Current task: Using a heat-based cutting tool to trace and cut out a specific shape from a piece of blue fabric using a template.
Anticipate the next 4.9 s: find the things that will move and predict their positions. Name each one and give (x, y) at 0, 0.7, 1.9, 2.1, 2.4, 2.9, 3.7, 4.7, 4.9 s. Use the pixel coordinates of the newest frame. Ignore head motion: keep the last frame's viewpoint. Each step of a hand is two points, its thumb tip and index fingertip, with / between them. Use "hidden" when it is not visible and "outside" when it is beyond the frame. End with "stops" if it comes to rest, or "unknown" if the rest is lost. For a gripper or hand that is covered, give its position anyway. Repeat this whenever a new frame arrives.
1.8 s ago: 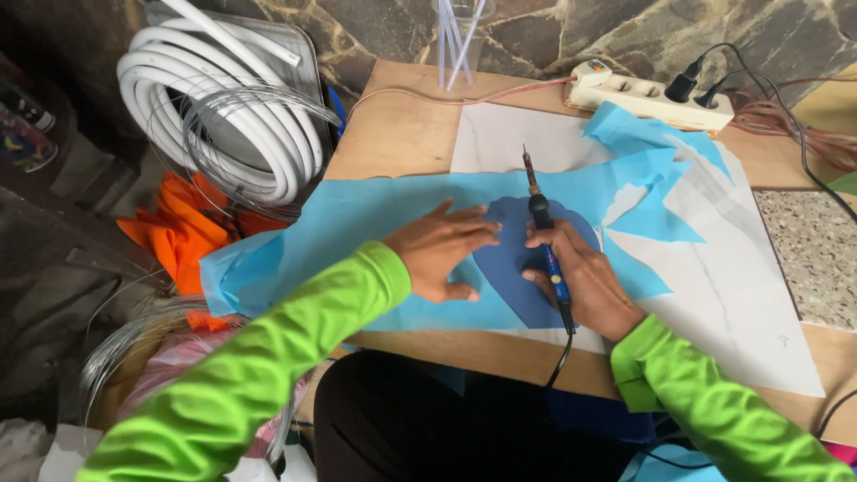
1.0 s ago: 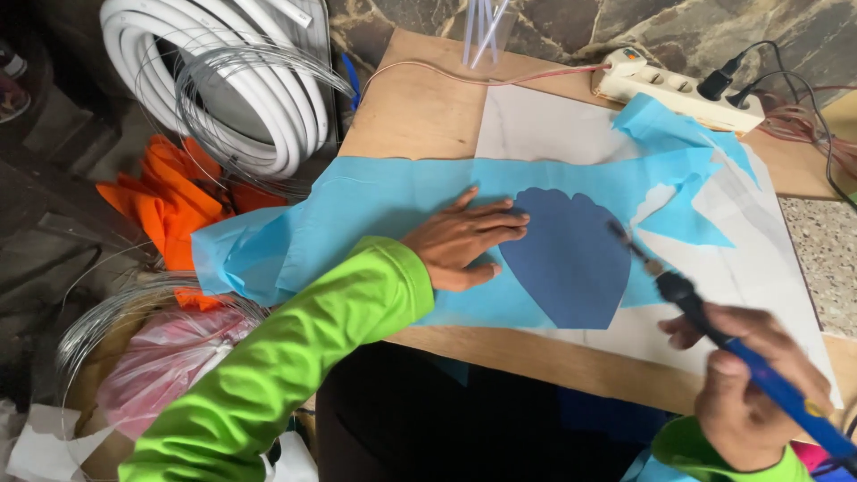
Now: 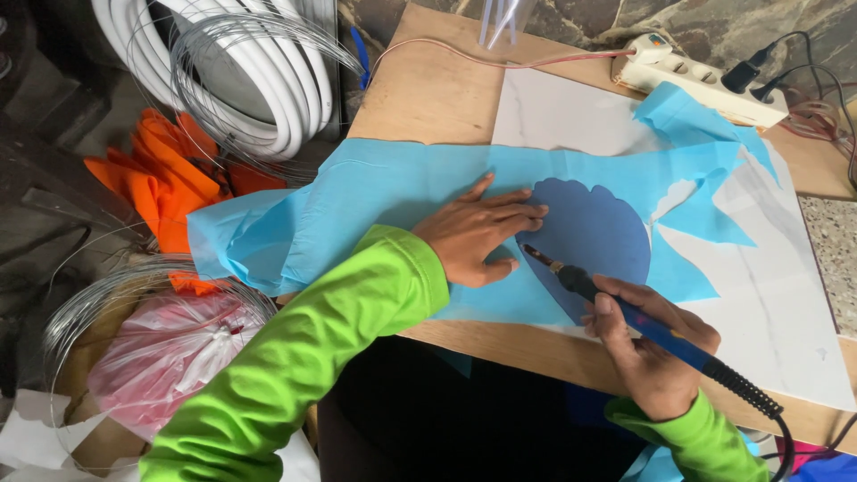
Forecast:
blue and black soldering iron: (635, 316) (642, 338) (684, 372) (692, 357) (645, 324) (638, 322) (657, 263) (669, 250) (721, 304)
right hand: (600, 298)/(602, 280) (614, 313)/(608, 300) (655, 344)/(650, 337) (671, 328)/(661, 316) (614, 304)/(610, 285) (609, 303)/(604, 286) (639, 257)/(624, 243) (659, 255)/(649, 221) (710, 314)/(714, 253)

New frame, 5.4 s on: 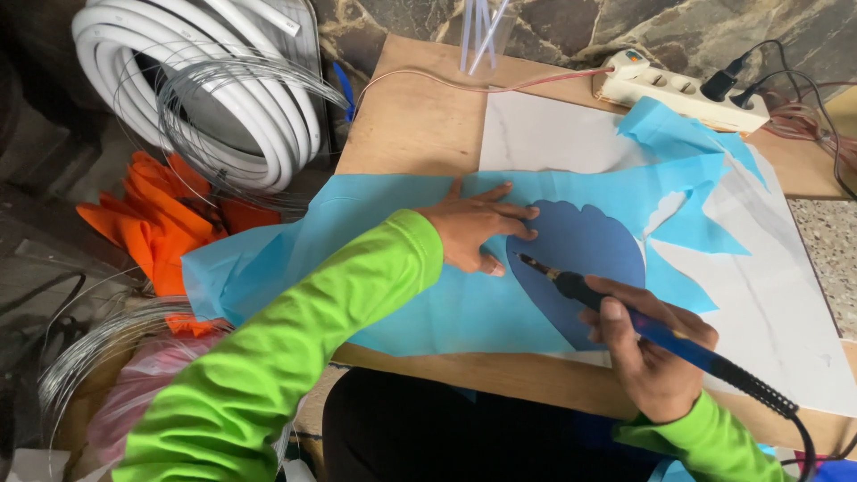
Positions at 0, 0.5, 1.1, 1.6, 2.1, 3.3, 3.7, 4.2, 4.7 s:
blue and black soldering iron: (635, 320) (619, 312) (612, 321) (623, 338) (645, 354) (632, 341) (746, 399) (792, 304) (579, 224)
left hand: (498, 272)/(534, 238) (497, 272)/(532, 239) (497, 273)/(532, 239) (496, 271)/(531, 239) (495, 272)/(533, 238) (493, 271)/(532, 239) (503, 268)/(536, 237) (537, 286)/(569, 245) (589, 311)/(577, 263)
right hand: (609, 301)/(594, 283) (585, 289)/(577, 273) (578, 300)/(571, 283) (593, 316)/(583, 298) (621, 331)/(605, 316) (604, 319)/(592, 302) (728, 371)/(701, 339) (767, 297)/(752, 272) (559, 222)/(556, 227)

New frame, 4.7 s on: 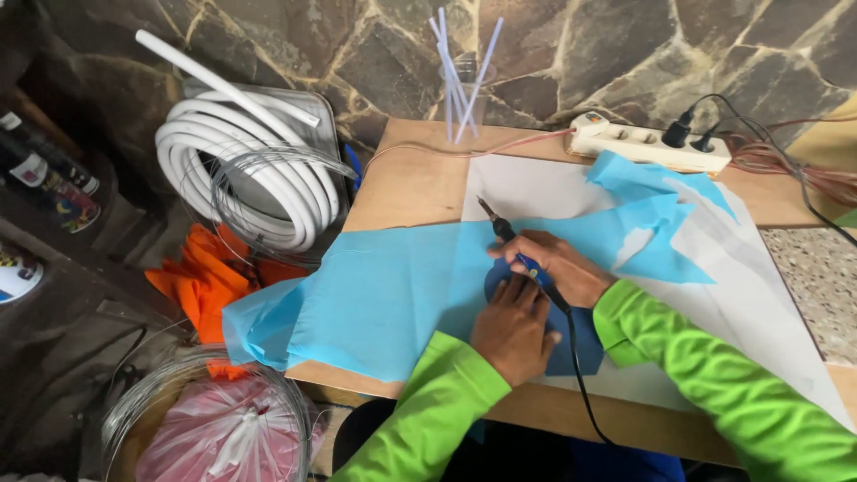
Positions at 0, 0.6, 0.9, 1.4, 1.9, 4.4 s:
blue and black soldering iron: (525, 260) (536, 234) (570, 248) (615, 237) hidden (849, 313)
right hand: (507, 259)/(508, 263) (521, 267)/(514, 238) (563, 259)/(551, 250) (612, 247)/(583, 231) outside unknown

